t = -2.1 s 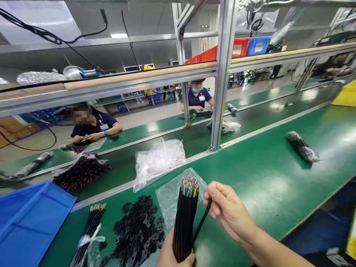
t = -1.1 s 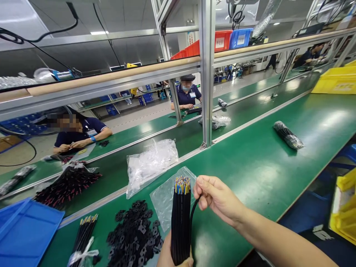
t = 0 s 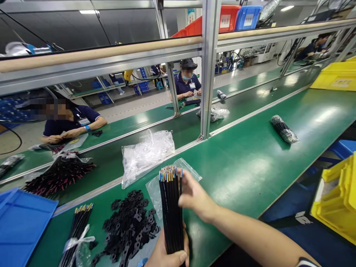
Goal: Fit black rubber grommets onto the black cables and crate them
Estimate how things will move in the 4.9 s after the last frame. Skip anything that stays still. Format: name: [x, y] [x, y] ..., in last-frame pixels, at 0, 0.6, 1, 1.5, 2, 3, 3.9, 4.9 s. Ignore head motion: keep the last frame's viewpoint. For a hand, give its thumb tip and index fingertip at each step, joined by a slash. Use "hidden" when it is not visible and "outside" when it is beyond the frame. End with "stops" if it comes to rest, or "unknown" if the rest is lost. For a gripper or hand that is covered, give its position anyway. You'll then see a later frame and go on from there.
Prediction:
bundle of black cables: [172, 214] [198, 199] [207, 206] [203, 202] [205, 204] [201, 207] stops
left hand: [185, 256]/[186, 237] [187, 235]/[195, 223] [179, 220]/[188, 200] [194, 221]/[190, 203] [207, 225]/[187, 196] [137, 201]/[135, 195] [153, 208]/[156, 208] [158, 187]/[158, 187]
right hand: [173, 207]/[172, 175] [200, 205]/[190, 197] [211, 207]/[195, 195] [218, 204]/[202, 188] [218, 212]/[201, 186] [190, 197]/[191, 200] [189, 181]/[184, 184] [188, 178]/[180, 180]

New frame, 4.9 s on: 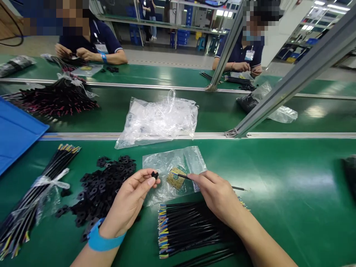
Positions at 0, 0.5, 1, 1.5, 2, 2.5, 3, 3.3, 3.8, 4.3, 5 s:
black cable: [209, 182] [202, 192] [210, 198] [207, 198] [201, 205] [198, 205] [201, 197] [213, 189] [215, 165] stops
black rubber grommet: [155, 176] [162, 189] [163, 184] [170, 195] [175, 206] [177, 207] [181, 200] [190, 187] [194, 164] stops
left hand: [156, 176]/[156, 172] [162, 191]/[162, 186] [166, 187]/[162, 183] [174, 199]/[171, 192] [177, 209]/[176, 205] [180, 210]/[179, 206] [174, 212]/[172, 194] [155, 191]/[154, 180] [137, 177]/[135, 173] [137, 179]/[140, 177] [152, 180]/[152, 175]
right hand: [200, 182]/[188, 177] [197, 193]/[185, 188] [204, 208]/[186, 195] [196, 202]/[186, 194] [186, 207]/[181, 207] [183, 207]/[178, 208] [189, 202]/[185, 199] [197, 188]/[192, 185] [189, 206]/[187, 203] [187, 210]/[189, 213] [196, 183]/[192, 184]

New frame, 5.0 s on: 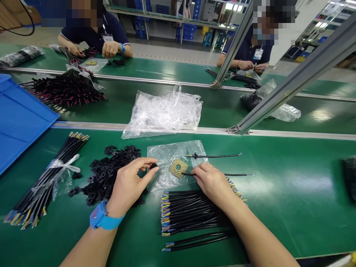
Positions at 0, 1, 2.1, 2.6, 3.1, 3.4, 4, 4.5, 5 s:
black cable: [218, 174] [208, 183] [204, 199] [200, 201] [226, 170] [219, 166] stops
black rubber grommet: [154, 166] [166, 173] [177, 196] [179, 199] [198, 166] [196, 163] stops
black rubber grommet: hidden hidden hidden hidden hidden hidden [145, 158] [153, 167] [156, 172]
left hand: [157, 167]/[156, 163] [165, 176]/[168, 168] [181, 202]/[181, 189] [186, 204]/[185, 192] [128, 151]/[129, 148] [137, 159]/[138, 155] [146, 160]/[144, 159] [160, 169]/[152, 166] [162, 174]/[155, 168]
right hand: [197, 174]/[193, 175] [201, 182]/[191, 180] [187, 195]/[182, 197] [182, 196]/[180, 204] [203, 169]/[198, 166] [202, 169]/[198, 167] [194, 185]/[190, 186] [195, 173]/[189, 175] [200, 175]/[189, 171]

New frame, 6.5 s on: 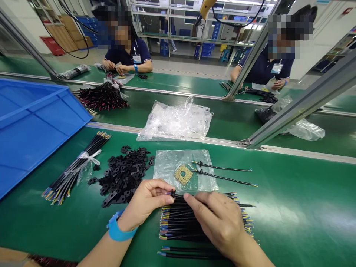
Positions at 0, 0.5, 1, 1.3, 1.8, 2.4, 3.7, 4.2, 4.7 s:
black cable: [212, 200] [204, 206] [203, 209] [215, 200] [227, 176] stops
black rubber grommet: [173, 194] [178, 202] [179, 206] [193, 198] [202, 166] stops
black cable: hidden hidden hidden hidden hidden [207, 184] [209, 189] [215, 193] [207, 200]
black rubber grommet: hidden hidden hidden hidden hidden [155, 171] [169, 176] [174, 182] [182, 197]
left hand: [175, 198]/[172, 190] [180, 206]/[178, 199] [184, 210]/[182, 204] [151, 172]/[153, 159] [151, 165]/[151, 162] [154, 173]/[156, 171] [169, 176]/[168, 174] [177, 184]/[174, 180] [183, 197]/[181, 194]
right hand: [199, 202]/[188, 194] [186, 204]/[183, 203] [182, 205]/[180, 213] [197, 199]/[193, 197] [203, 184]/[199, 180] [201, 184]/[195, 184] [202, 187]/[191, 182] [201, 191]/[188, 187] [189, 198]/[184, 196]

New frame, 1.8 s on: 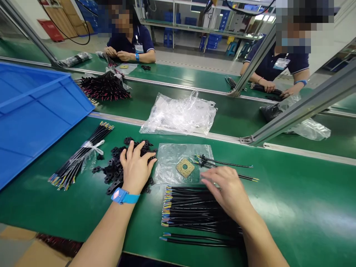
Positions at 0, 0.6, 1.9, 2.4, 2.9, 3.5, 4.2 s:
black cable: hidden [208, 177] [211, 182] [216, 186] [208, 192] [206, 194] [233, 172]
black rubber grommet: hidden [158, 163] [172, 168] [176, 174] [184, 188] [186, 192] [209, 162]
left hand: [153, 157]/[153, 154] [156, 165]/[158, 163] [172, 168]/[171, 166] [180, 176]/[176, 172] [185, 188]/[184, 186] [186, 190]/[186, 187] [140, 151]/[142, 148]
right hand: [205, 177]/[201, 173] [203, 177]/[197, 177] [205, 179]/[194, 174] [204, 183]/[191, 179] [191, 189]/[187, 188] [191, 190]/[186, 192] [218, 168]/[211, 163]

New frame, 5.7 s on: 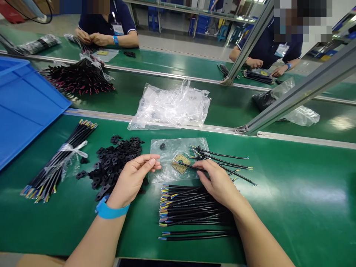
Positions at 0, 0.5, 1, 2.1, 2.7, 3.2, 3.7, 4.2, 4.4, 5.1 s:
black cable: [209, 170] [265, 157] [211, 172] [212, 175] [215, 178] [212, 179] [205, 190] [201, 193] [204, 193] [225, 159]
black rubber grommet: [162, 146] [164, 135] hidden [170, 160] [171, 163] [176, 170] [180, 183] [182, 189] [184, 188] [205, 154]
left hand: [155, 158]/[157, 156] [161, 145]/[162, 139] [166, 142]/[165, 141] [172, 162]/[164, 170] [170, 166]/[165, 171] [177, 173]/[171, 176] [179, 184]/[180, 172] [185, 191]/[191, 172] [184, 192]/[182, 159] [159, 159]/[146, 140]
right hand: [200, 171]/[194, 168] [263, 161]/[261, 156] [201, 171]/[194, 171] [202, 173]/[194, 168] [203, 174]/[194, 170] [199, 175]/[194, 173] [191, 185]/[188, 185] [185, 186]/[184, 195] [192, 186]/[188, 187] [214, 157]/[209, 153]

